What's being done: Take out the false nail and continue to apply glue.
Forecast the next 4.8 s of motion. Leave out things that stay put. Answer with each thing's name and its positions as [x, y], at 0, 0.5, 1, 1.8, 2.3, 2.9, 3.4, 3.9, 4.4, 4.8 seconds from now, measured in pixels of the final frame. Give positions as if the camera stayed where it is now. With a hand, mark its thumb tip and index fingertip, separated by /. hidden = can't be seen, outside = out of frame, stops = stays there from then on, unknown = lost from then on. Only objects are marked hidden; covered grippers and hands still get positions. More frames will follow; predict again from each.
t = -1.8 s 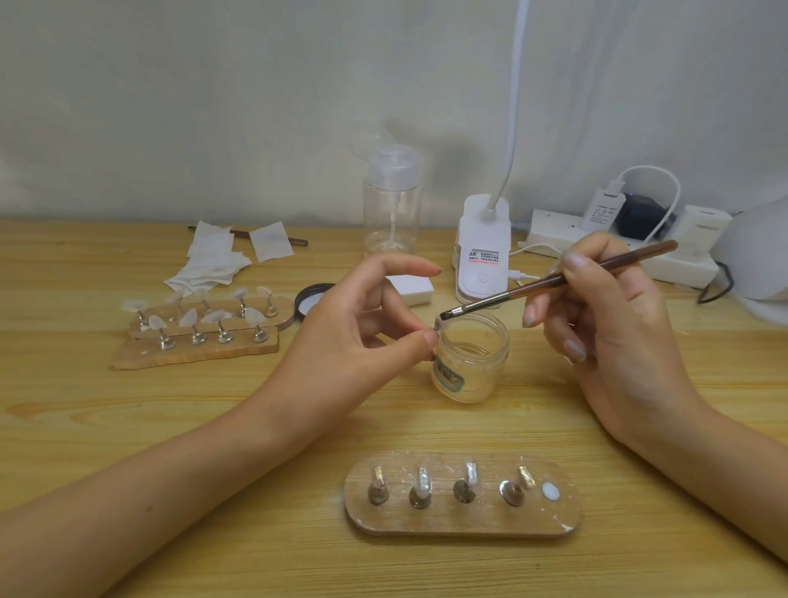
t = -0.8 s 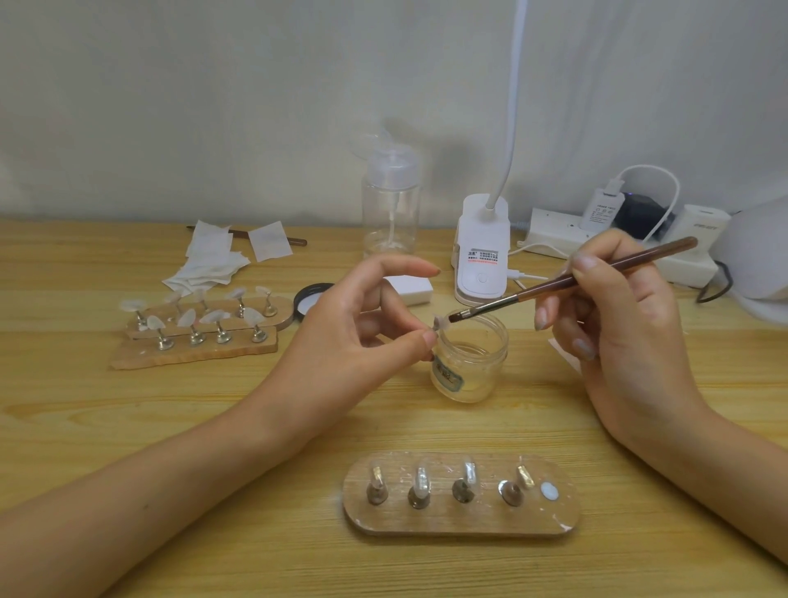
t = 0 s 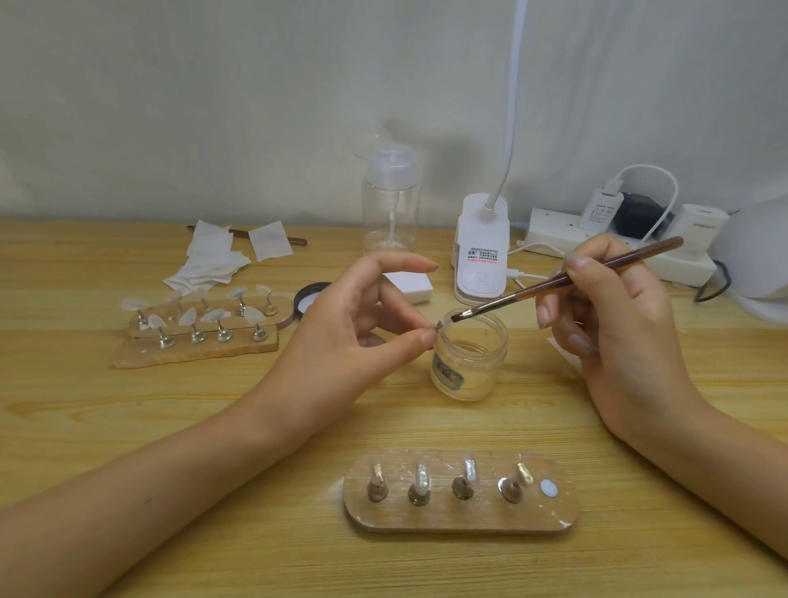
brown nail brush: [568, 280] [553, 283] [543, 283] [614, 267] [640, 276] [581, 270] [547, 282] [560, 278] [557, 281] [563, 285]
right hand: [566, 254]/[574, 276] [557, 252]/[568, 276] [552, 250]/[558, 276] [612, 241]/[621, 260] [628, 266]/[637, 260] [591, 237]/[599, 268] [552, 246]/[565, 274] [565, 243]/[579, 275] [557, 244]/[572, 276] [564, 249]/[577, 278]

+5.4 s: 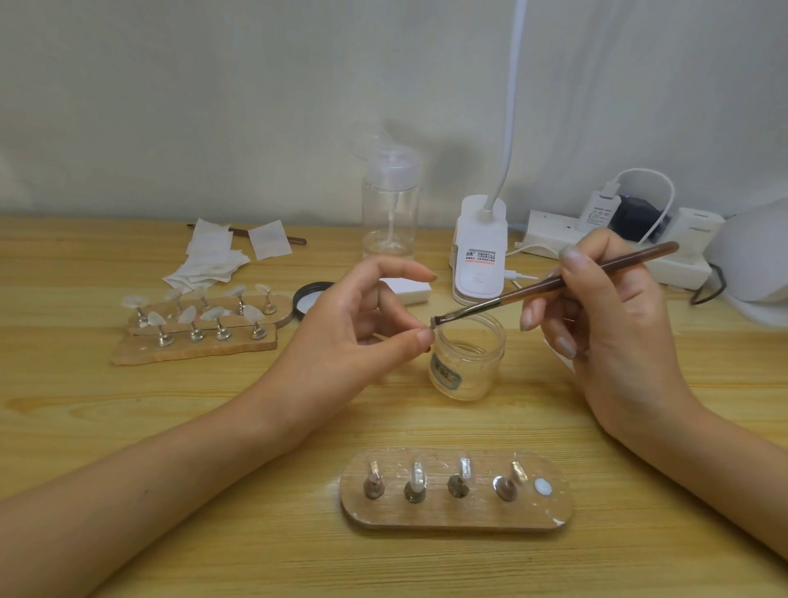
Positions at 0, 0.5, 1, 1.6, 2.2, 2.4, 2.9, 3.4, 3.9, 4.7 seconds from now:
brown nail brush: [555, 284] [556, 283] [561, 280] [560, 285] [560, 283] [566, 287] [572, 282] [559, 285] stops

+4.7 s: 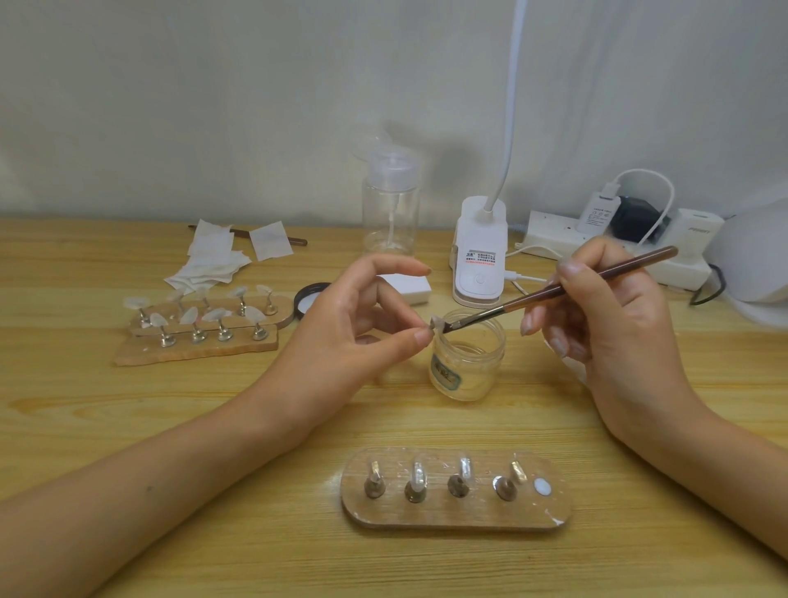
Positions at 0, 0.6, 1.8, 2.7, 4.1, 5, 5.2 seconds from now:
brown nail brush: [560, 289] [554, 287] [559, 288] [552, 288] [528, 235] [575, 301] [613, 392]
false nail on a metal stand: [437, 324] [437, 326] [439, 329] [437, 328] [435, 316] [503, 356] [552, 456]
left hand: [432, 334]/[433, 272] [436, 334]/[435, 271] [436, 336]/[438, 271] [435, 337]/[438, 272] [436, 325]/[418, 218] [395, 260]/[417, 229] [339, 233]/[390, 227]
right hand: [563, 254]/[569, 285] [565, 251]/[575, 282] [565, 251]/[576, 281] [560, 250]/[571, 283] [467, 302]/[499, 281] [500, 367]/[550, 333] [545, 461]/[595, 433]

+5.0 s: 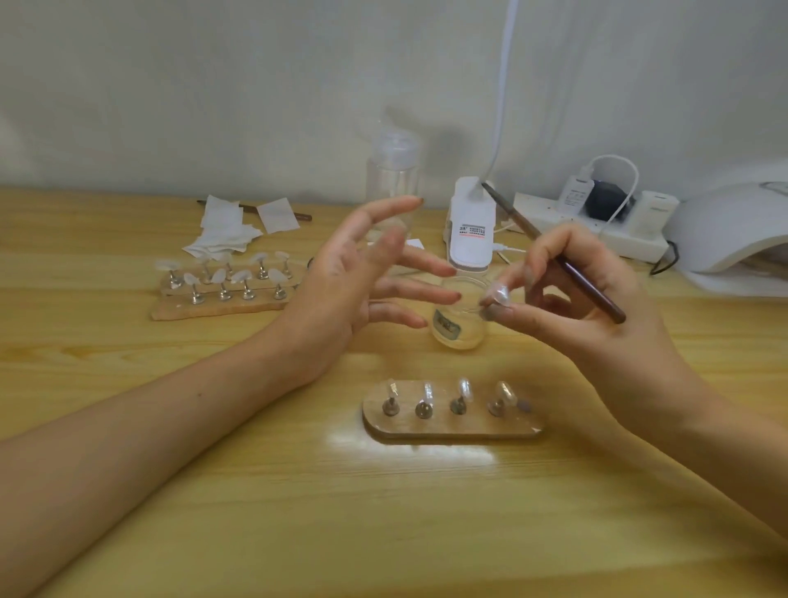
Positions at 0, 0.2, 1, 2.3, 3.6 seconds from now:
brown nail brush: [553, 252] [580, 324] [599, 229] [593, 263] [563, 240]
false nail on a metal stand: [497, 297] [533, 374] [527, 402] stops
small clear jar: [461, 314] [461, 314] [461, 314] [465, 313] [451, 291]
left hand: [412, 220]/[424, 200] [358, 202]/[400, 198] [375, 211]/[415, 229] [470, 343]/[457, 221] [477, 336]/[449, 211]
right hand: [495, 304]/[534, 280] [528, 379]/[566, 357] [588, 302]/[574, 289] [604, 229]/[619, 257] [543, 242]/[526, 226]

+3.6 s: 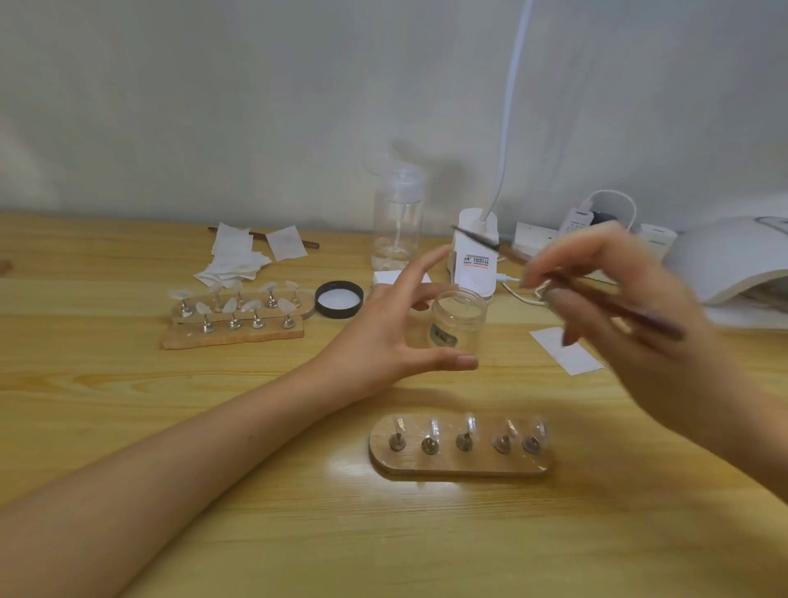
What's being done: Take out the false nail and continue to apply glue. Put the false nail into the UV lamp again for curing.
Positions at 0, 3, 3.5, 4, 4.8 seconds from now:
brown nail brush: [566, 281] [699, 347] [726, 351] stops
left hand: [482, 369]/[454, 245] [734, 299]/[763, 336] [747, 298]/outside [750, 300]/outside [752, 302]/outside

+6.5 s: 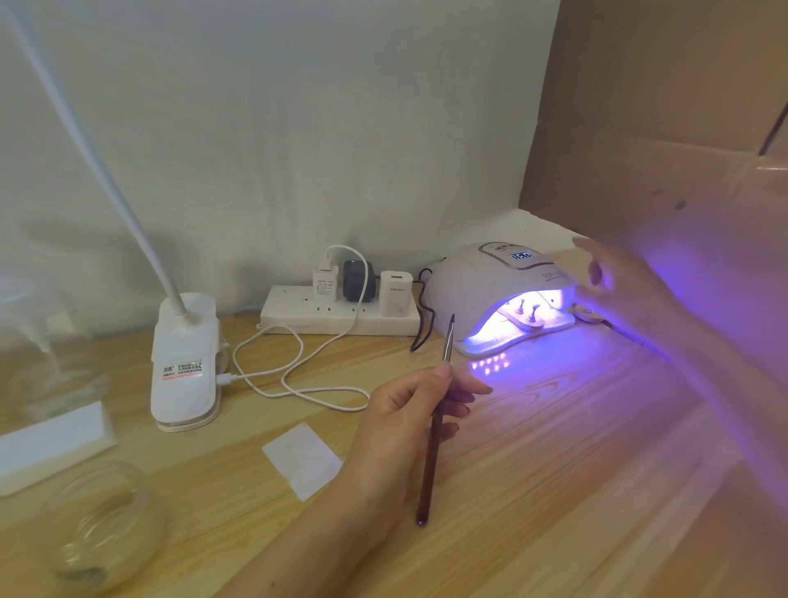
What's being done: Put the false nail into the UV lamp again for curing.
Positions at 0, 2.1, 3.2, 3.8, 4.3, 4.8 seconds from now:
brown nail brush: [437, 419] [176, 477] hidden hidden hidden hidden
left hand: [452, 361]/[491, 388] outside unknown
right hand: [571, 282]/[570, 235] [163, 494]/[157, 463] unknown

